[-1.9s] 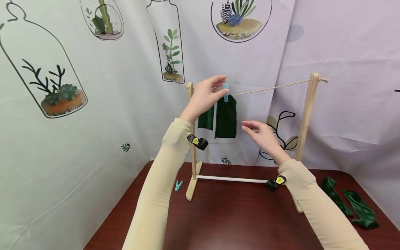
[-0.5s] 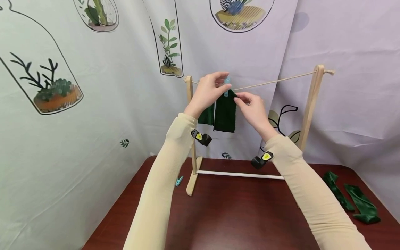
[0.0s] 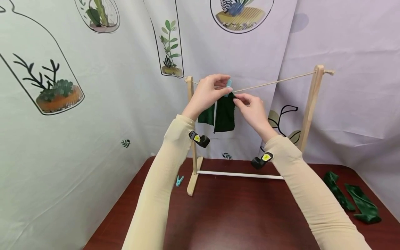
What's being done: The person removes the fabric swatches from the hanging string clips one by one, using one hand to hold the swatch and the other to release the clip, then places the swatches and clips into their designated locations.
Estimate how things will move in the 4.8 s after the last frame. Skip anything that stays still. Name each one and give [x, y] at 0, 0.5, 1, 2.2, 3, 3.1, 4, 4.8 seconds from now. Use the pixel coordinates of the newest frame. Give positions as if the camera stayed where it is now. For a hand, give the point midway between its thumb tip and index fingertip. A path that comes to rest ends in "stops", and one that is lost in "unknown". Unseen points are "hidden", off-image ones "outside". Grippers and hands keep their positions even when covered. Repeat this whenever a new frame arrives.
dark green fabric swatch: [224, 113] [225, 113] [226, 113] [232, 117] [247, 128] [250, 129] [280, 131] [313, 138]
light blue clothespin: [229, 87] [229, 87] [229, 88] [229, 87] [220, 92] [218, 93] [192, 99] [172, 109]
left hand: [229, 81] [230, 83] [230, 82] [230, 79] [219, 86] [217, 87] [188, 94] [169, 104]
right hand: [232, 96] [231, 96] [231, 95] [232, 99] [246, 107] [249, 107] [286, 107] [318, 113]

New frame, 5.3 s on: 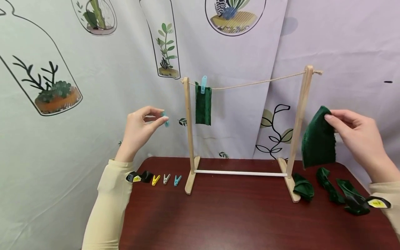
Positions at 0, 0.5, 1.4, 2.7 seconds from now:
dark green fabric swatch: [319, 139] [333, 147] [349, 157] [359, 184]
light blue clothespin: [166, 119] [159, 129] [153, 143] [150, 164]
left hand: [162, 116] [155, 127] [148, 141] [144, 161]
right hand: [328, 115] [343, 123] [364, 135] [375, 163]

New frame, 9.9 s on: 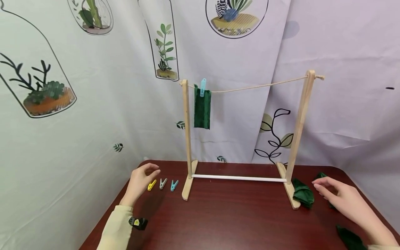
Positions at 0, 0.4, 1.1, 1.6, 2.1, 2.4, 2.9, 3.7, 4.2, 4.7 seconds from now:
left hand: [155, 171] [161, 164] [170, 144] [178, 122] [185, 106] [187, 97] [195, 82] [203, 78] [204, 80] [204, 82]
right hand: [314, 186] [299, 172] [272, 154] [260, 145] [246, 133] [239, 121] [225, 108] [211, 103] [204, 101] [203, 103]

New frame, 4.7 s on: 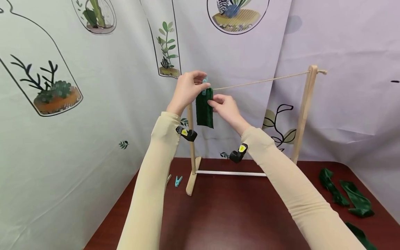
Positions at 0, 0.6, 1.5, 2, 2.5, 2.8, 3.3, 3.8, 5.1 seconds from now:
dark green fabric swatch: [204, 108] [206, 109] [207, 108] [209, 107] [210, 106] [213, 109] [222, 118] [233, 130] [271, 147]
light blue clothespin: [204, 85] [205, 87] [206, 87] [206, 85] [207, 84] [211, 84] [211, 91] [208, 100] [180, 127]
left hand: [206, 79] [207, 81] [207, 79] [208, 76] [210, 76] [211, 76] [213, 83] [209, 93] [179, 122]
right hand: [205, 100] [206, 99] [206, 98] [208, 96] [209, 96] [210, 96] [220, 105] [231, 116] [265, 130]

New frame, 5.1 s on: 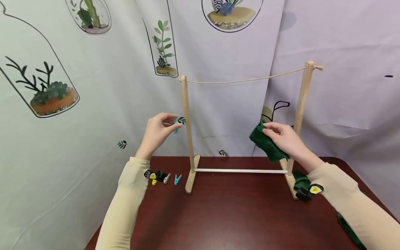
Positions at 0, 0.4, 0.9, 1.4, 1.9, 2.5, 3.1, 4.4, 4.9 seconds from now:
dark green fabric swatch: [267, 144] [283, 157] [303, 166] [322, 175] [331, 186] [330, 206] [336, 219] [327, 225] [321, 226]
light blue clothespin: [177, 126] [165, 140] [155, 151] [151, 159] [148, 166] [147, 182] [146, 190] [147, 199] [147, 199]
left hand: [176, 121] [165, 136] [154, 146] [150, 154] [147, 163] [146, 178] [145, 186] [145, 196] [146, 196]
right hand: [261, 127] [276, 140] [297, 147] [317, 156] [325, 169] [330, 189] [331, 198] [318, 210] [312, 216]

